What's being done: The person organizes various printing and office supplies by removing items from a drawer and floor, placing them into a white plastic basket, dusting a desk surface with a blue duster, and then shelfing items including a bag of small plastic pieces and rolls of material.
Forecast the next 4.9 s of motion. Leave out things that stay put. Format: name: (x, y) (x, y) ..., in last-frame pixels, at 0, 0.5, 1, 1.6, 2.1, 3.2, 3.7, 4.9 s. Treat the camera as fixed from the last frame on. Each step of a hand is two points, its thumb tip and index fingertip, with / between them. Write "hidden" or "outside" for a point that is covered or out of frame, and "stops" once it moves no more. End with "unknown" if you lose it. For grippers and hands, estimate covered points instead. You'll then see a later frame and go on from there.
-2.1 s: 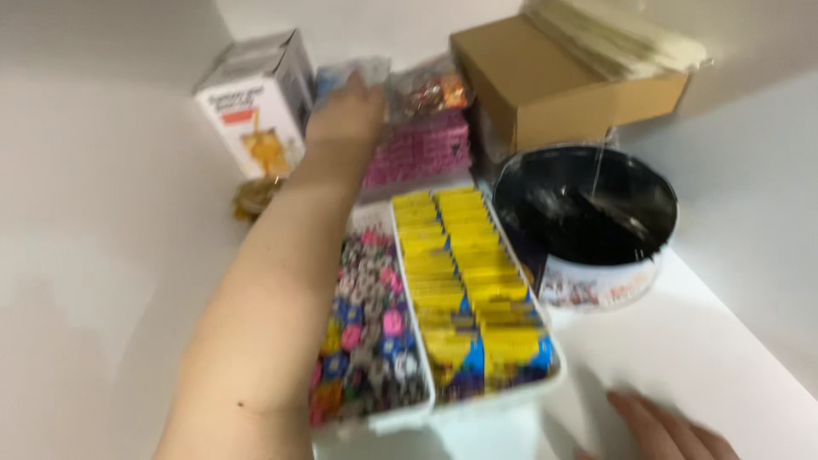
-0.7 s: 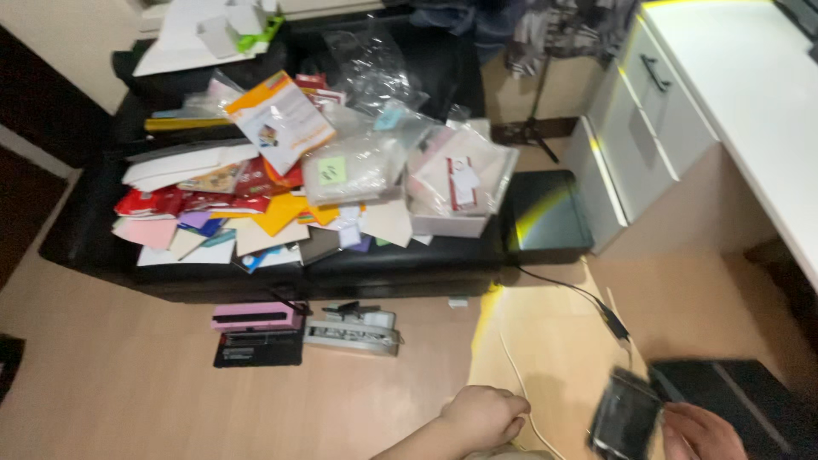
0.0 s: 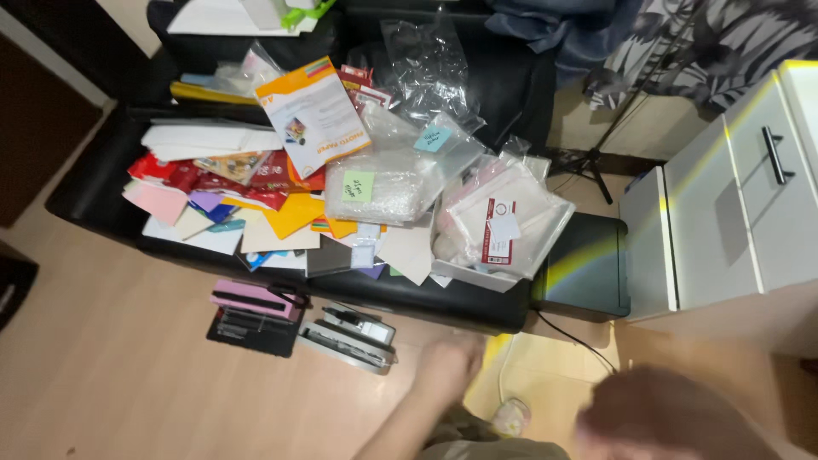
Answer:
large empty clear plastic bag: (428, 74) (428, 74) (435, 87) (484, 117) (511, 136) (530, 126) (527, 127) (369, 186)
clear bag with blue sticky note: (437, 148) (437, 148) (437, 148) (480, 178) (477, 182) (476, 231) (466, 238) (466, 238)
left hand: (476, 360)/(477, 359) (474, 181)/(468, 159) (450, 120)/(457, 114) (454, 146)/(449, 141) (449, 167)/(446, 166) (422, 214)/(438, 214) (390, 200)/(379, 200) (285, 197)/(291, 194)

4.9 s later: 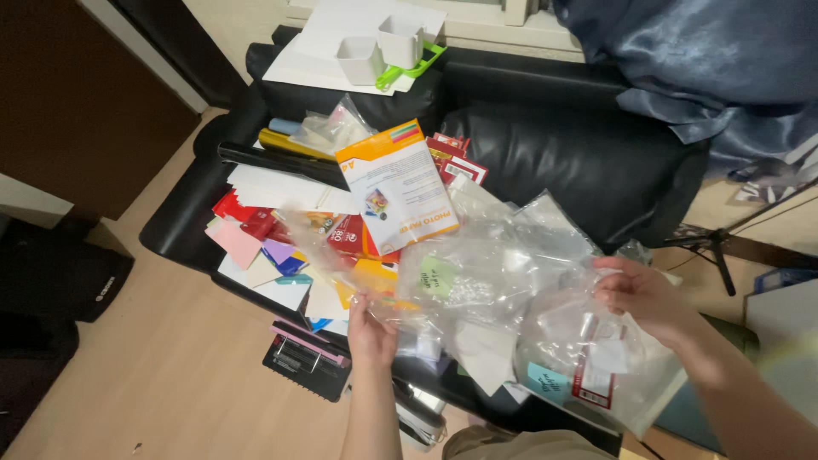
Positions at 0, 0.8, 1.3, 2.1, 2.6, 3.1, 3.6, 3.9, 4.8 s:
large empty clear plastic bag: (454, 268) (440, 228) (665, 297) outside outside outside outside outside outside
left hand: (366, 299)/(372, 296) (374, 262)/(375, 253) (645, 345)/(629, 313) outside outside outside outside outside outside
right hand: (600, 302)/(590, 275) (602, 314)/(619, 300) outside outside outside outside outside outside outside

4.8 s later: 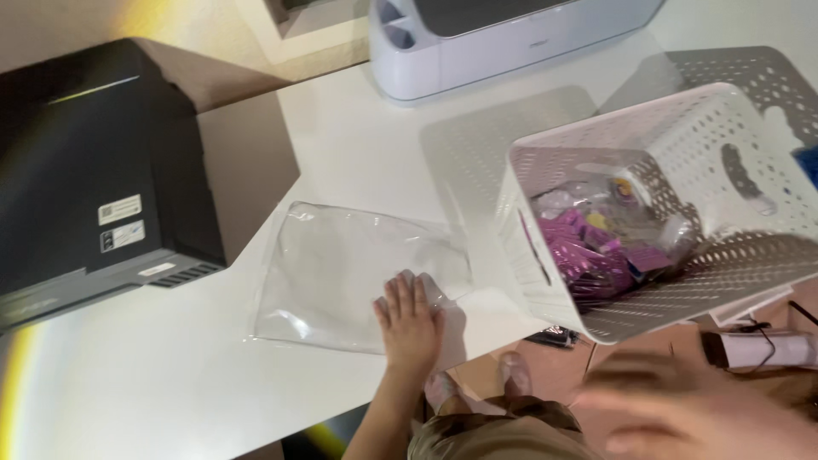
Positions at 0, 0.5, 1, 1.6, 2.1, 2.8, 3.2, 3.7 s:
large empty clear plastic bag: (358, 279) (341, 288) stops
white perforated plastic basket: (658, 211) (658, 211) (653, 187) (628, 178) (602, 132) (594, 135) (581, 95) (534, 134)
pile of small pink-labelled packets: (607, 240) (607, 240) (607, 240) (607, 240) (599, 136) (557, 147) (523, 193) (450, 237)
left hand: (444, 316)/(418, 282) (521, 334)/(496, 292) (588, 292)/(583, 289) (565, 295)/(567, 287) (522, 270)/(509, 242) (503, 225)/(489, 213) (467, 198)/(483, 193) (459, 224)/(448, 221)
right hand: (603, 443)/(562, 401) (612, 308)/(589, 287) (533, 255)/(516, 247) (684, 134)/(692, 86) (763, 122)/(758, 85) (669, 162)/(690, 138) (597, 225)/(635, 207) (554, 272)/(603, 277)

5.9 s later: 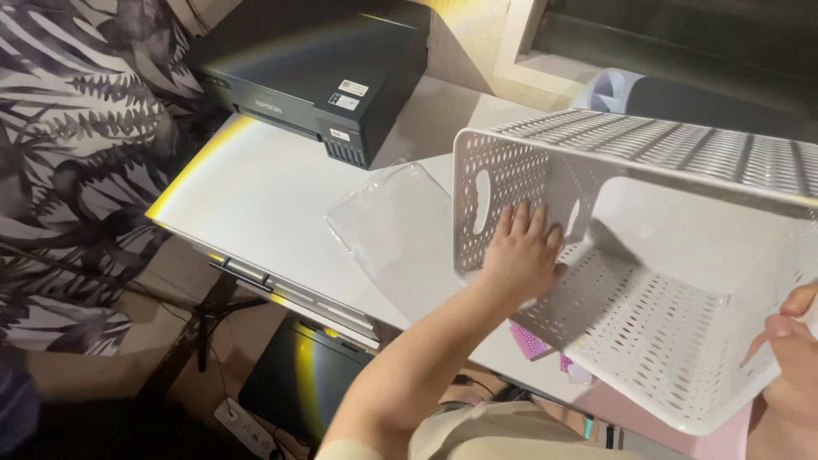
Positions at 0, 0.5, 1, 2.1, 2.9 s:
white perforated plastic basket: (639, 262) (797, 246) (698, 206) (332, 4) (332, 22)
pile of small pink-labelled packets: (543, 348) (572, 263) (581, 245) stops
left hand: (568, 271)/(561, 233) (626, 328)/(589, 318) (607, 291)/(585, 290) (308, 40)/(307, 29) (466, 337)/(452, 297)
right hand: (779, 336)/(782, 323) outside outside (576, 399)/(578, 387) (559, 337)/(567, 325)

